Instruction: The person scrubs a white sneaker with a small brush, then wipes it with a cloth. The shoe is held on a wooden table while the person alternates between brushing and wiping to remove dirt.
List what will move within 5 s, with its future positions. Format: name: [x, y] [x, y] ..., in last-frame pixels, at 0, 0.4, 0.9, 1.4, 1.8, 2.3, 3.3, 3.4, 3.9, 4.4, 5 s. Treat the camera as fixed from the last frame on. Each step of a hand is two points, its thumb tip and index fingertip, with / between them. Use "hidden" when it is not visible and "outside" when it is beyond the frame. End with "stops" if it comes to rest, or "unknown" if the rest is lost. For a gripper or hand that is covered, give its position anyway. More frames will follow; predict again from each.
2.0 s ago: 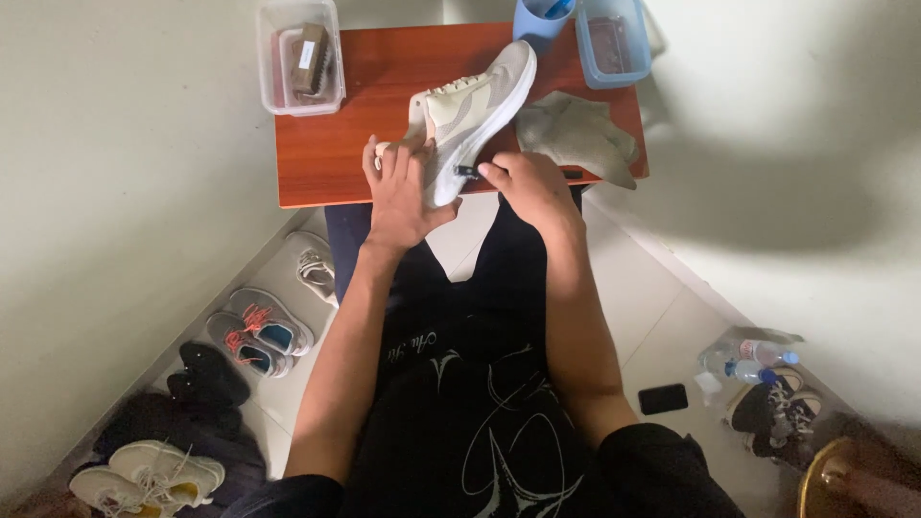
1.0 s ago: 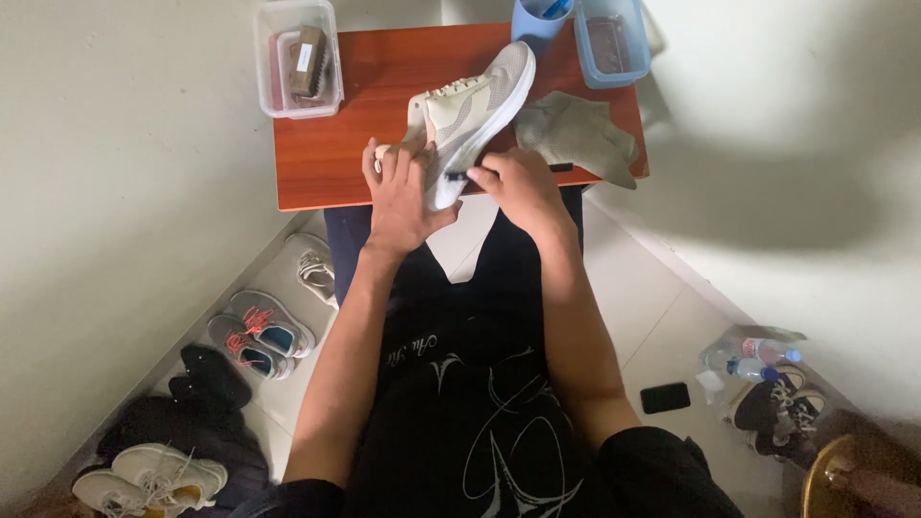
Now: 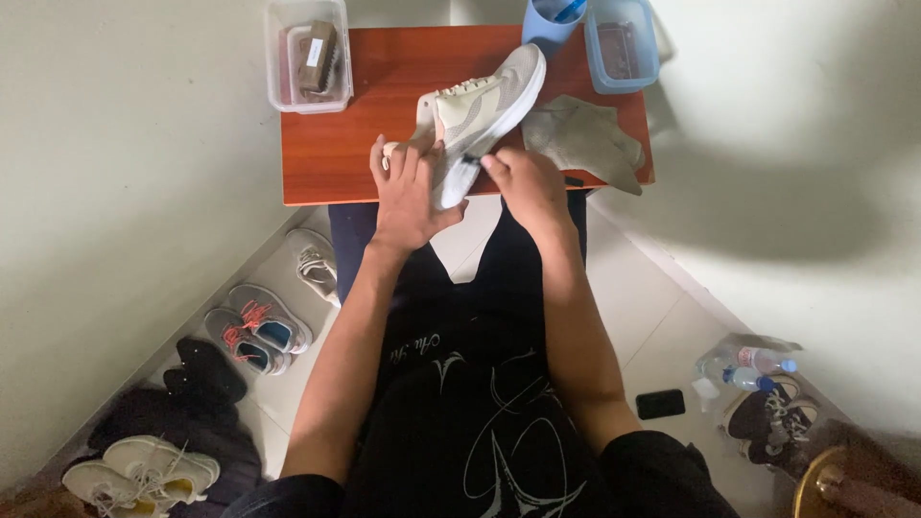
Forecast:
small black brush: [478, 161] [472, 168] [468, 187] [475, 178] [473, 180] [495, 151] [481, 164] [470, 178] [466, 182] [470, 178] [485, 156]
right hand: [482, 158]/[501, 181] [477, 162]/[496, 181] [475, 177]/[494, 201] [483, 168]/[499, 192] [480, 173]/[498, 192] [502, 149]/[514, 169] [487, 160]/[501, 182] [477, 171]/[493, 193] [474, 174]/[491, 195] [478, 170]/[492, 188] [491, 157]/[507, 177]

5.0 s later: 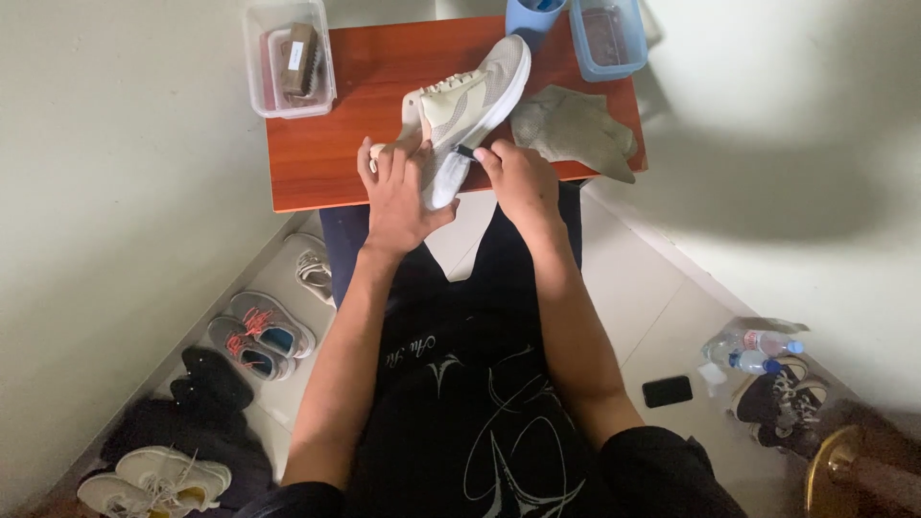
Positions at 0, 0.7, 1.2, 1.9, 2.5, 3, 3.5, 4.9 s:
small black brush: [472, 152] [459, 158] [466, 156] [451, 184] [456, 187] [462, 178] [461, 175] [447, 182]
right hand: [479, 152]/[496, 172] [463, 157]/[478, 171] [472, 152]/[490, 170] [457, 175]/[471, 192] [464, 180]/[484, 201] [469, 170]/[485, 189] [466, 168]/[483, 185] [453, 176]/[468, 193]

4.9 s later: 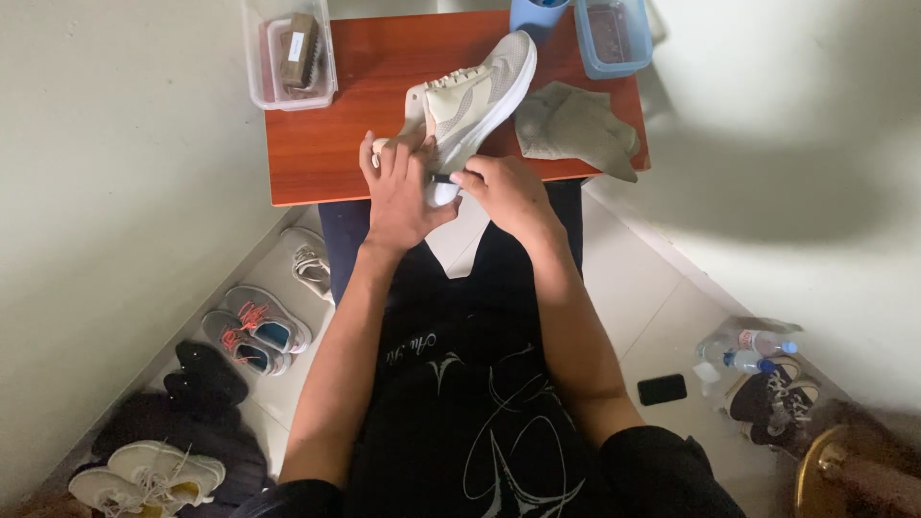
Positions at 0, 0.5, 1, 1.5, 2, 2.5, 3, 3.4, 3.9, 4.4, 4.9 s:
small black brush: [449, 178] [450, 182] [450, 187] [457, 182] [458, 185] [455, 189] [453, 196] [475, 161] [468, 166] [462, 174] [469, 160]
right hand: [456, 173]/[470, 190] [459, 176]/[471, 192] [460, 180]/[473, 197] [464, 175]/[482, 196] [467, 180]/[483, 197] [465, 181]/[484, 202] [462, 188]/[481, 207] [483, 158]/[495, 175] [477, 160]/[490, 181] [468, 169]/[484, 188] [474, 157]/[490, 171]

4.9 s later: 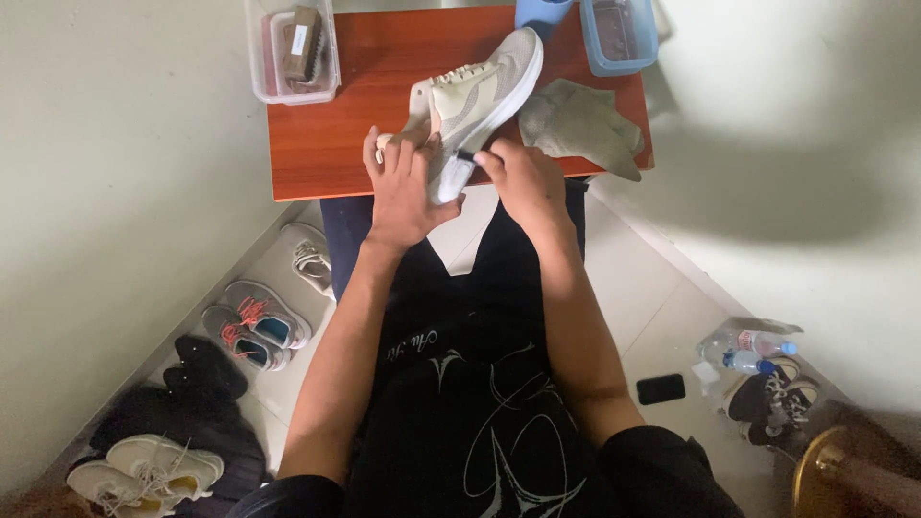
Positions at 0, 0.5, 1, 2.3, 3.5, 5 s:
small black brush: [472, 157] [465, 165] [456, 181] [461, 182] [464, 168] [480, 153]
right hand: [477, 154]/[493, 169] [469, 159]/[487, 179] [466, 175]/[483, 194] [471, 176]/[489, 196] [472, 164]/[486, 185] [488, 152]/[499, 169]

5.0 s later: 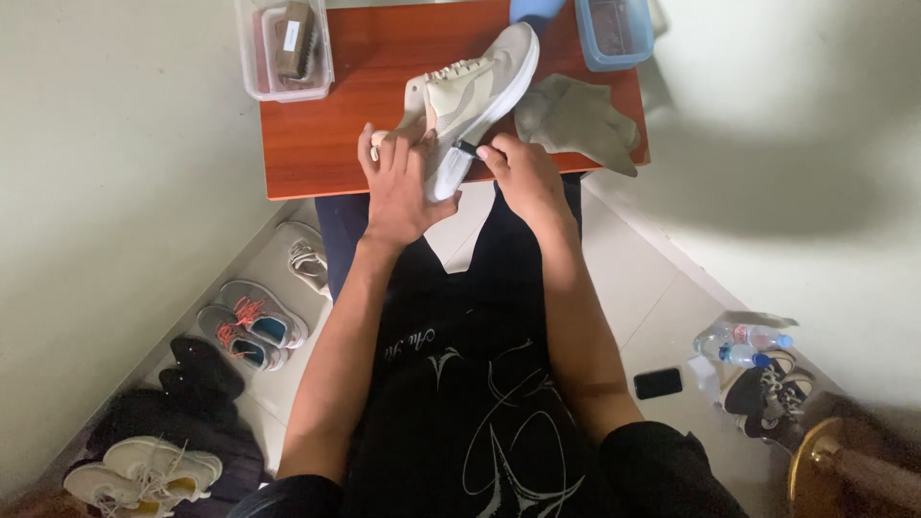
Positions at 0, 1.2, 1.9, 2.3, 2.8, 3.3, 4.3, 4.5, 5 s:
white and beige sneaker: [462, 101] [458, 99] [449, 97] [437, 97] stops
small black brush: [475, 150] [458, 170] [465, 136] [452, 134] [465, 120] [405, 65] [319, 76] [324, 70] [325, 66]
left hand: [457, 188]/[429, 139] [455, 185]/[421, 139] [450, 186]/[414, 134] [434, 176]/[394, 121] [422, 172]/[384, 124] [378, 123]/[358, 100] [335, 111]/[320, 94] [342, 101]/[329, 87] [465, 87]/[461, 69]
right hand: [483, 149]/[495, 166] [467, 164]/[480, 184] [472, 135]/[484, 151] [459, 136]/[461, 141] [470, 123]/[462, 111] [420, 77]/[400, 54] [351, 74]/[332, 72] [356, 72]/[341, 57] [496, 52]/[494, 21]

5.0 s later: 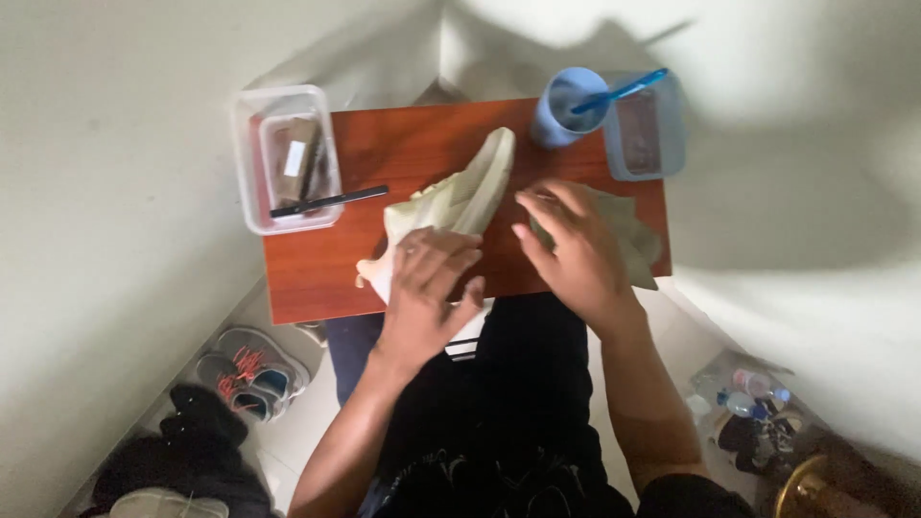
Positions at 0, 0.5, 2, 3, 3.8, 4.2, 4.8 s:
white and beige sneaker: [449, 216] [449, 216] [449, 216] [461, 240] [455, 234] [452, 239] [455, 246]
grey-green cloth: [619, 233] [595, 225] [550, 259] [498, 288] [477, 372] [534, 352] [543, 292]
left hand: [486, 277]/[482, 254] [556, 269]/[569, 248] [435, 325]/[395, 257] [455, 326]/[427, 289] [457, 325]/[417, 303] [457, 342]/[409, 309] [460, 345]/[417, 320]
right hand: [519, 227]/[517, 195] [584, 276]/[585, 242] [548, 251]/[553, 227] [476, 303]/[470, 275] [448, 366]/[438, 345] [520, 320]/[510, 285] [502, 269]/[493, 263]

